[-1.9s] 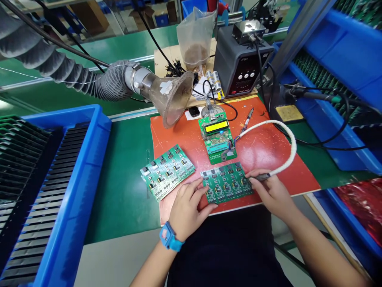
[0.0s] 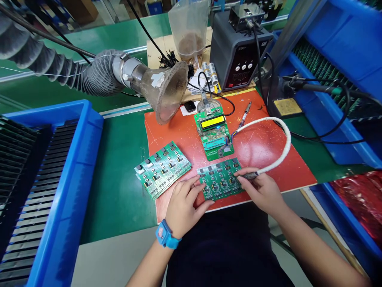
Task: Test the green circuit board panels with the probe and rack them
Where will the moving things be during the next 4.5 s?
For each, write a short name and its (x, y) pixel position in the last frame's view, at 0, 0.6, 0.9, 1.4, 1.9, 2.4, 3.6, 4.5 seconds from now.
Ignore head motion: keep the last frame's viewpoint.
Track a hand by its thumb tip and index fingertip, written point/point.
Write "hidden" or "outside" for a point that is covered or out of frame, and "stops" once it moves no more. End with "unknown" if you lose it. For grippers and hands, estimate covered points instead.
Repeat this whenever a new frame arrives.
test probe with white-wrapped cable: (250, 175) (249, 176) (249, 176) (249, 175) (249, 176) (249, 175) (239, 180) (240, 178)
right hand: (239, 178)/(237, 175) (239, 177)/(237, 175) (239, 177)/(238, 175) (239, 177)/(237, 175) (239, 177)/(238, 175) (239, 177)/(237, 175) (230, 182)/(227, 179) (230, 180)/(228, 178)

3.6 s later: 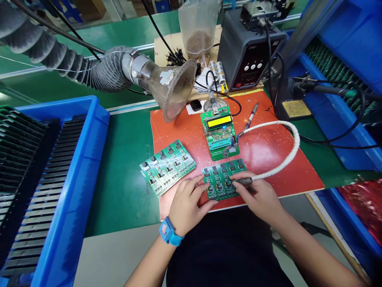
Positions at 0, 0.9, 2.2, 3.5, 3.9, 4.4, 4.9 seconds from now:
test probe with white-wrapped cable: (244, 181) (245, 180) (245, 180) (247, 182) (237, 184) stops
right hand: (235, 182)/(232, 179) (234, 180)/(233, 179) (234, 180)/(232, 179) (235, 182)/(233, 179) (228, 184)/(224, 182) stops

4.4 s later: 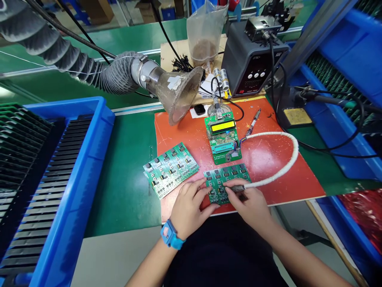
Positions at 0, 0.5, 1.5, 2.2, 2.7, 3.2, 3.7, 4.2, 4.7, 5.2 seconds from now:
test probe with white-wrapped cable: (237, 188) (238, 187) (237, 187) (237, 187) (237, 188) (240, 187) (228, 191) stops
left hand: (216, 203)/(212, 188) (217, 204)/(211, 188) (216, 203)/(219, 186) (216, 203)/(219, 186) (217, 205)/(213, 182) stops
right hand: (228, 187)/(225, 186) (229, 188)/(227, 187) (229, 187)/(226, 187) (229, 187)/(226, 187) (228, 187)/(226, 187) (228, 187)/(225, 185) (220, 191)/(217, 189) stops

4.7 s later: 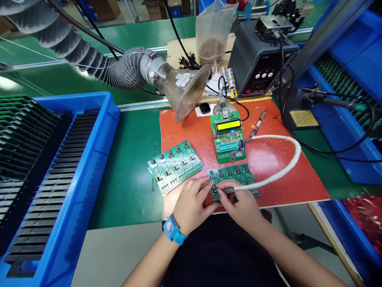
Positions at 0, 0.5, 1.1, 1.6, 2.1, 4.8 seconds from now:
green circuit board panel: (232, 183) (232, 183) (232, 183) (232, 183) (232, 183) outside
left hand: (219, 201)/(216, 182) (219, 202)/(216, 182) (219, 203)/(215, 182) (219, 203)/(216, 182) (218, 202)/(215, 182) outside

